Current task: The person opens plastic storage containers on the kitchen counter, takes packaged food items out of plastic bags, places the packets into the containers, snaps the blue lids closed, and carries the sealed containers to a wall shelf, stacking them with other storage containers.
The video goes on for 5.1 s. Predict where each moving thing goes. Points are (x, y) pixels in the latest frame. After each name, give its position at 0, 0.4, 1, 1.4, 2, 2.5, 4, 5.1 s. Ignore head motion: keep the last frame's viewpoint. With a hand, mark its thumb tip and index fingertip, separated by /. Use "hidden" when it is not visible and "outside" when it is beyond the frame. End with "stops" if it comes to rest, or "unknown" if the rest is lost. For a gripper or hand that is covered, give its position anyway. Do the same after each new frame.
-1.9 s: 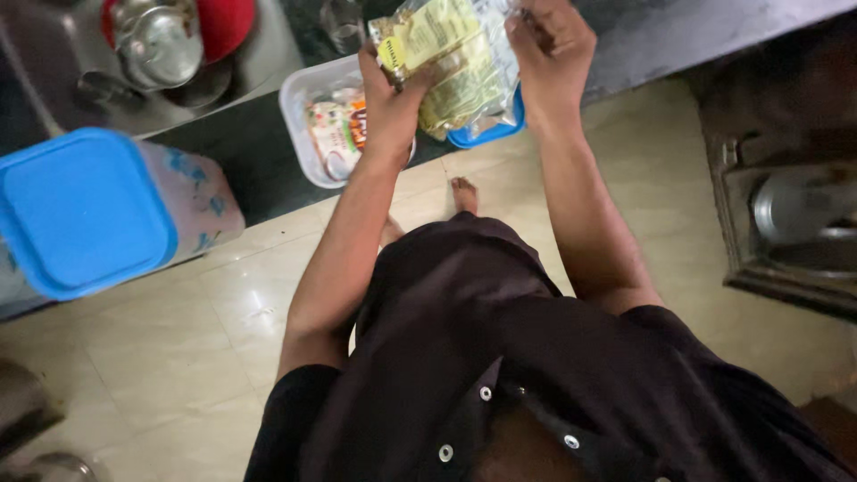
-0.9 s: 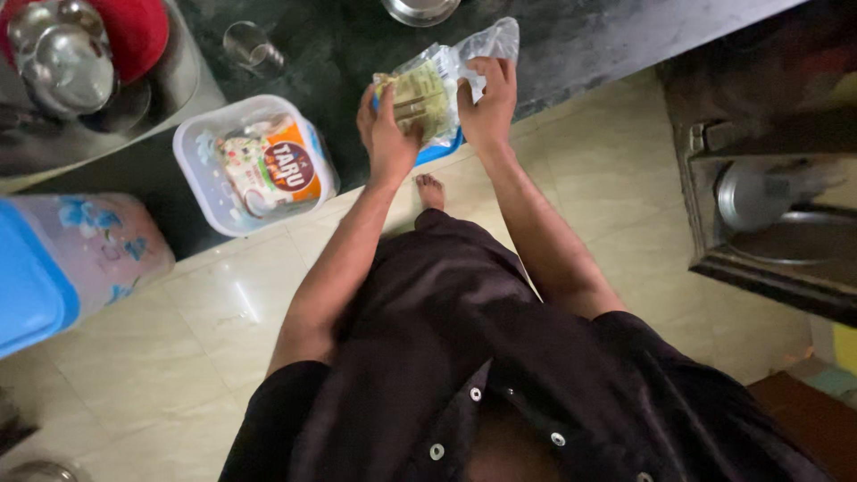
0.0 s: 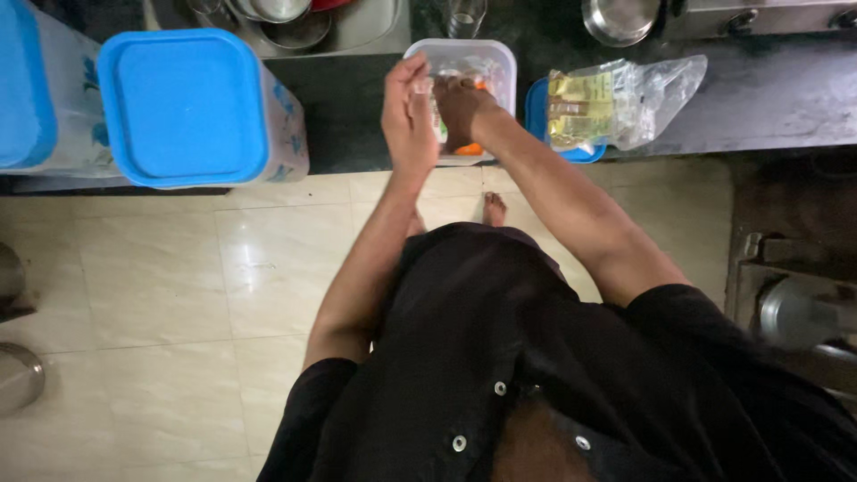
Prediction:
translucent floral storage container: (463, 100) (461, 95) (422, 104) (422, 104) (422, 104) (422, 104) (467, 97) (462, 100)
orange and white salt packet: (462, 114) (458, 119) (509, 79) (656, 108) (714, 113) stops
white plastic bag with brown contents: hidden hidden hidden (470, 115) (470, 115) (470, 115) (468, 131) (655, 103)
left hand: (418, 84)/(416, 58) (428, 89)/(423, 61) (524, 93)/(492, 43) (668, 114)/(653, 73) (710, 123)/(709, 64) (733, 107)/(734, 81) (434, 74)/(421, 44) (631, 94)/(658, 74)
right hand: (446, 148)/(440, 84) (431, 121)/(434, 85) (533, 117)/(533, 45) (697, 107)/(752, 64) (713, 123)/(757, 116) (735, 100)/(736, 87) (443, 101)/(452, 96) (724, 91)/(743, 79)

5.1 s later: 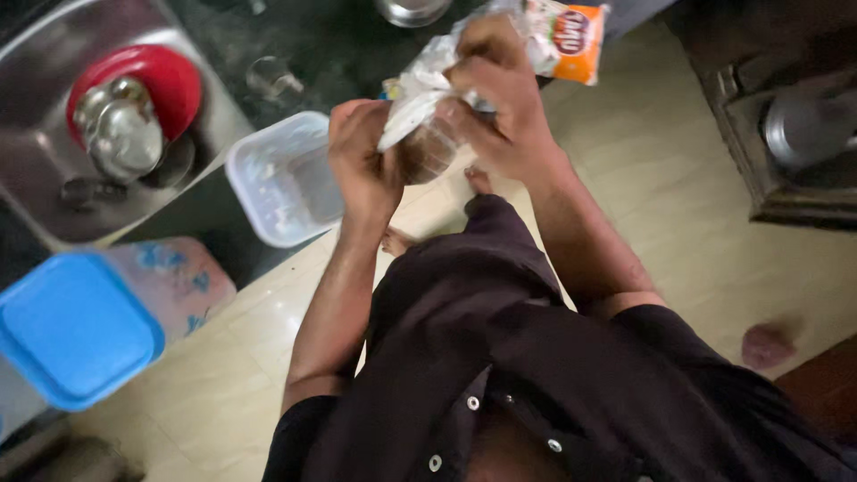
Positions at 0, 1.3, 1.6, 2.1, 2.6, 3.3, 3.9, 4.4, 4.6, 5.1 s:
orange and white salt packet: (565, 40) (565, 40) (565, 40) (565, 40) (565, 40) (562, 40) (543, 60) (555, 79) (506, 113) (340, 183)
white plastic bag with brown contents: (426, 123) outside outside stops
left hand: (392, 136)/(397, 111) outside outside (553, 132)/(510, 64) (509, 226)/(486, 154) (577, 93)/(556, 69) (549, 46)/(535, 62) (554, 90)/(538, 85) (504, 137)/(493, 137) (310, 242)/(300, 233)
right hand: (447, 108)/(453, 91) outside outside (552, 72)/(509, 26) (518, 146)/(484, 120) (631, 67)/(596, 66) (580, 51)/(582, 55) (592, 85)/(592, 64) (547, 119)/(547, 95) (374, 199)/(372, 171)

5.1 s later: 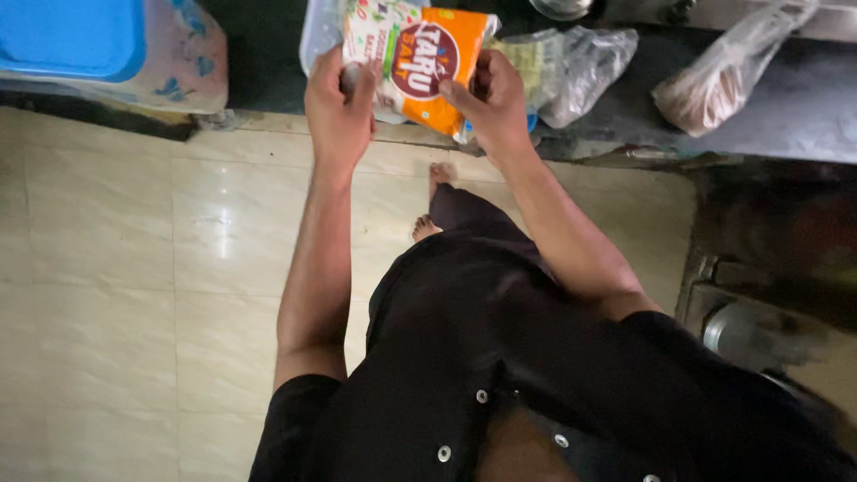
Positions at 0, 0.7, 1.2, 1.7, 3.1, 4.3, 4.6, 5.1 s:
orange and white salt packet: (418, 60) (373, 28) (375, 67) (380, 68) hidden hidden (399, 94) (399, 94)
white plastic bag with brown contents: (716, 83) (716, 83) (716, 83) hidden (711, 77) (441, 10) (386, 2) (389, 42)
left hand: (374, 64)/(369, 53) (333, 34)/(331, 31) (366, 70)/(366, 73) (397, 108)/(394, 102) (701, 86)/(696, 71) (422, 7)/(418, 3) (350, 30)/(360, 8) (370, 40)/(371, 43)
right hand: (445, 84)/(460, 62) (397, 48)/(416, 39) (410, 53)/(401, 45) (398, 40)/(397, 33) (721, 87)/(748, 79) outside outside (393, 17)/outside

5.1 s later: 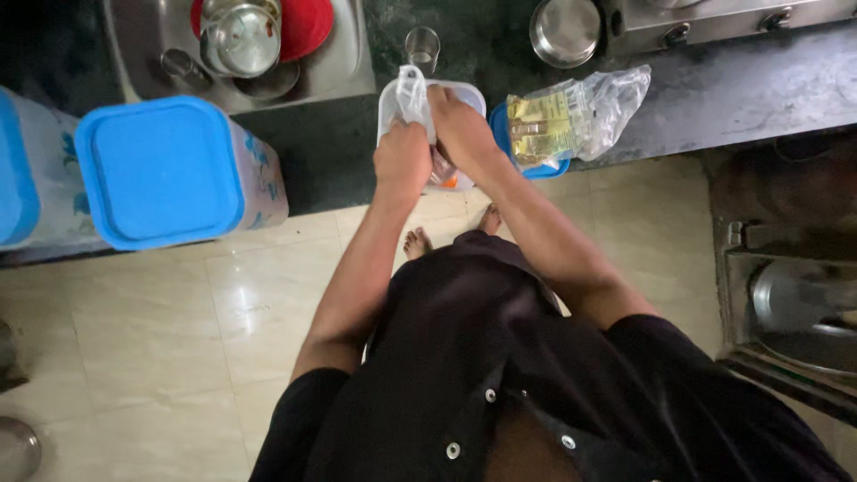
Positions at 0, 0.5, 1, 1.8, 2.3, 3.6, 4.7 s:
bunch of yellow-labelled spice packets: (545, 125) (545, 125) (565, 113) (577, 120) (577, 120) (566, 115) (537, 88)
crumpled clear plastic bag: (612, 107) (612, 107) (618, 95) (650, 58) (513, 81) (434, 128) (434, 128)
white plastic bag with brown contents: (427, 134) (430, 143) (412, 149) (412, 149) (412, 149) (412, 149) hidden
left hand: (417, 141)/(416, 142) (435, 138)/(424, 137) (601, 125)/(605, 87) (696, 52)/(689, 21) (525, 79)/(544, 43) (553, 157)/(557, 139) (495, 81)/(489, 77)
right hand: (439, 121)/(434, 100) (454, 136)/(446, 121) (602, 124)/(618, 99) (660, 94)/(672, 69) (524, 97)/(526, 83) (565, 148)/(587, 148) (565, 71)/(577, 73)

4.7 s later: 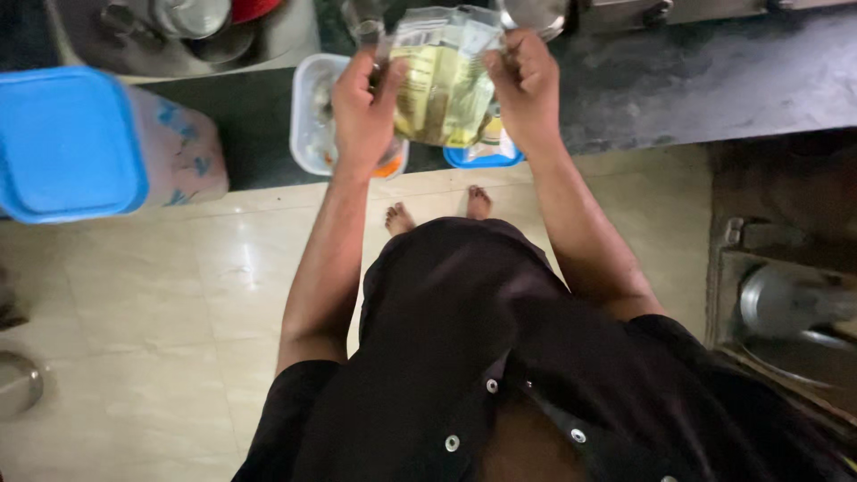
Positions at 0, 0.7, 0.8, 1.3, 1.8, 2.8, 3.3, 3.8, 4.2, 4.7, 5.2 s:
small blue square lid: (483, 131) (483, 131) (483, 131) (483, 131) (483, 131) (483, 131) (483, 131) (486, 119) (485, 123) (472, 82) (353, 124)
bunch of yellow-labelled spice packets: (445, 76) (362, 123) (362, 122) (368, 125) (355, 132) (355, 132) (355, 132) (355, 132) (355, 132) (355, 132) hidden
small yellow and green packet: (490, 138) (490, 138) (490, 138) (490, 138) (492, 117) (349, 108) (369, 110) (355, 118) (355, 118) (355, 118) hidden
left hand: (401, 65)/(397, 60) (334, 116)/(310, 68) (333, 114)/(313, 83) (376, 133)/(369, 106) (487, 140)/(465, 109) (360, 130)/(324, 110) (380, 133)/(367, 116) (492, 142)/(461, 103) (485, 115)/(442, 101) (450, 90)/(424, 68) (296, 153)/(300, 118)
right hand: (487, 56)/(500, 59) (387, 102)/(397, 98) (389, 105)/(402, 100) (398, 134)/(401, 116) (503, 142)/(521, 126) (361, 106)/(355, 83) (387, 129)/(383, 117) (505, 133)/(520, 120) (516, 121)/(540, 115) (522, 91)/(535, 81) (406, 127)/(404, 93)

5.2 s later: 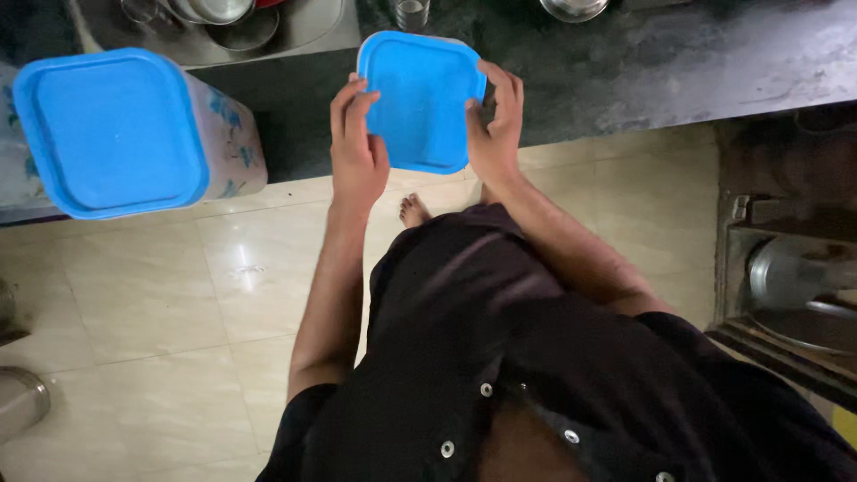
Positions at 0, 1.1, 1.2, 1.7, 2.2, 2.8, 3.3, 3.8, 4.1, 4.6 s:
translucent floral storage container: (420, 107) (423, 101) (426, 103) (429, 113) (360, 188) (138, 423) outside outside outside outside
small blue square lid: (420, 102) (423, 97) (426, 99) (423, 101) (345, 180) (117, 424) outside outside outside outside
left hand: (365, 134)/(377, 95) (362, 50)/(354, 64) (366, 52)/(356, 66) (349, 116)/(345, 91) (382, 237)/(281, 209) (163, 467)/outside outside outside outside outside
right hand: (473, 103)/(480, 66) (452, 39)/(443, 26) (458, 44)/(448, 31) (484, 146)/(460, 48) (415, 210)/(349, 104) (200, 413)/(67, 372) (22, 416)/outside outside outside outside

